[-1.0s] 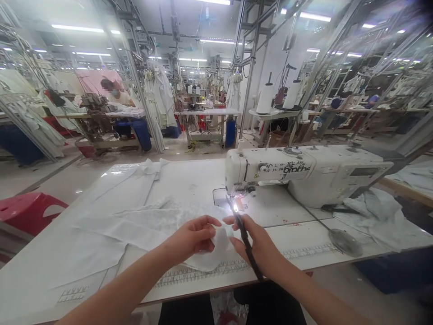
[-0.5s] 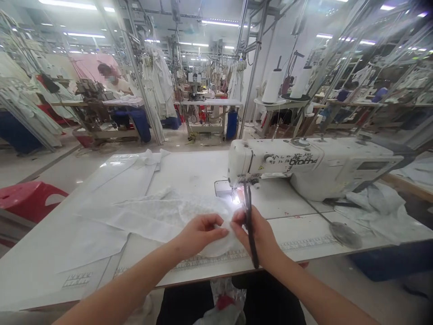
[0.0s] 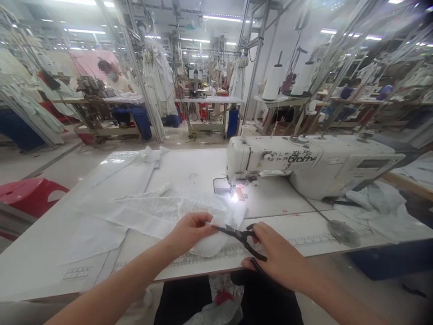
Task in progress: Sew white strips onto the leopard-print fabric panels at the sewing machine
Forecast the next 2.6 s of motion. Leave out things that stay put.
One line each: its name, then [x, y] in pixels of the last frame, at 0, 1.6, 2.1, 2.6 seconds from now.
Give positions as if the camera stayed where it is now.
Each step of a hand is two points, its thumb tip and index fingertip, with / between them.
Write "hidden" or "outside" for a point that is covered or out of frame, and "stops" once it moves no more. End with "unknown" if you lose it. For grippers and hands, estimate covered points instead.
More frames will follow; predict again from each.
black scissors: [242, 238] [298, 192] stops
smaller leopard-print fabric piece: [177, 219] [184, 207] [181, 219] [177, 234]
left hand: [220, 226]/[217, 229] [218, 232]/[232, 230] unknown
right hand: [248, 259]/[258, 249] [231, 230]/[235, 226] unknown

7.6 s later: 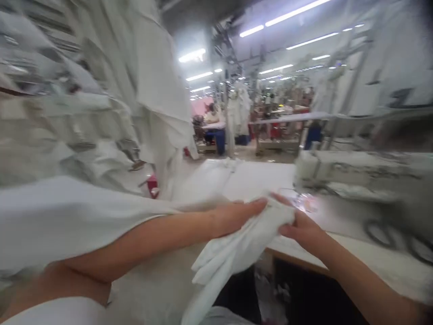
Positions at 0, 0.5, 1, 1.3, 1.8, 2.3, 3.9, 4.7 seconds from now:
large leopard-print fabric panel: [227, 248] [229, 208] [237, 291] [242, 284] [227, 279] [212, 219] [265, 227] [257, 211]
right hand: [275, 231]/[267, 203] [316, 251]/[321, 253] outside [283, 322]/outside [271, 297]/[277, 292] [268, 214]/[260, 214] [290, 272]/[286, 271] unknown

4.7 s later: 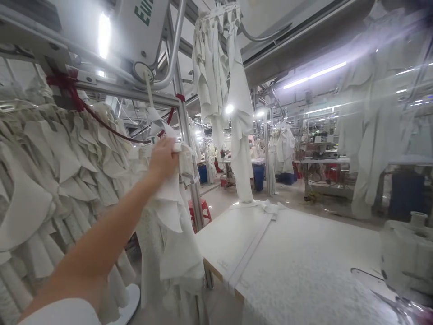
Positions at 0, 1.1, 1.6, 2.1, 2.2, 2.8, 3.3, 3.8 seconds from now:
white fabric strip: [169, 185] hidden hidden hidden hidden hidden hidden outside
white fabric strip: [169, 185] hidden hidden hidden hidden hidden hidden outside
left hand: [177, 153]/[178, 139] outside outside unknown

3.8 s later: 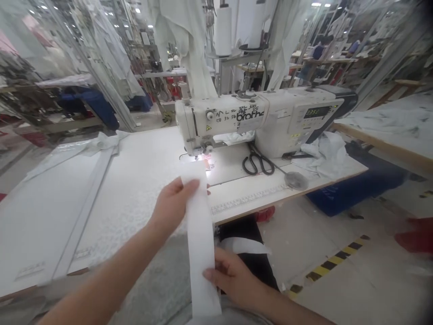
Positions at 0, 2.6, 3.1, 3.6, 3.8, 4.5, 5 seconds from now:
large leopard-print fabric panel: [139, 221] [161, 207] [162, 204] [156, 208] [157, 200] [157, 197] [150, 202]
white fabric strip: [201, 239] [200, 206] [202, 204] [200, 209] [201, 207] [202, 203] [199, 207]
left hand: [198, 188]/[201, 188] [196, 179]/[200, 171] [196, 185]/[200, 175] [195, 183]/[197, 174] [196, 180]/[197, 170] [197, 197]/[197, 182] [198, 208]/[202, 193]

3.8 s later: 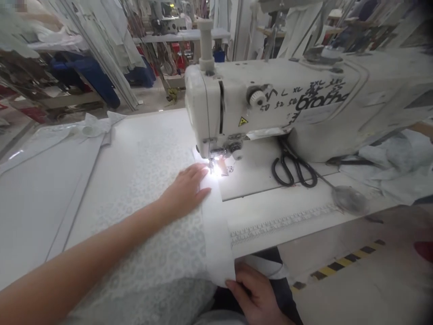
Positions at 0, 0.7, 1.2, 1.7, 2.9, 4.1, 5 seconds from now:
large leopard-print fabric panel: [156, 226] [156, 223] [144, 239] [147, 226] [141, 246] [155, 269] [155, 268]
white fabric strip: [217, 230] [219, 226] [216, 237] [211, 219] [207, 224] [225, 253] [226, 251]
left hand: [210, 191]/[211, 175] [212, 218]/[210, 193] [214, 236]/[218, 211] [210, 201]/[212, 182] [220, 309]/[231, 278] outside outside
right hand: [231, 280]/[226, 291] [233, 283]/[238, 299] [241, 300]/[227, 301] [225, 229]/[219, 241] [242, 285]/[230, 267] outside outside

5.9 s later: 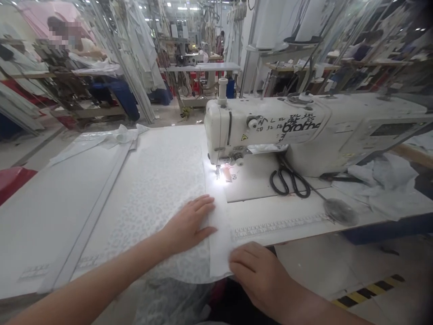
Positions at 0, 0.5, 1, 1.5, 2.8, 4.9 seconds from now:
large leopard-print fabric panel: [162, 212] [167, 193] [169, 172] [172, 165] [162, 215] [168, 213]
white fabric strip: [219, 221] [214, 184] [206, 162] [205, 156] [178, 179] [171, 182]
left hand: [214, 228]/[217, 208] [212, 217]/[221, 205] [211, 192]/[217, 185] [210, 188]/[217, 180] [191, 210]/[186, 219] [215, 197]/[222, 182]
right hand: [238, 266]/[229, 277] [226, 210]/[221, 217] [223, 184]/[218, 187] [224, 182]/[217, 181] [219, 197]/[215, 181] [278, 183]/[272, 179]

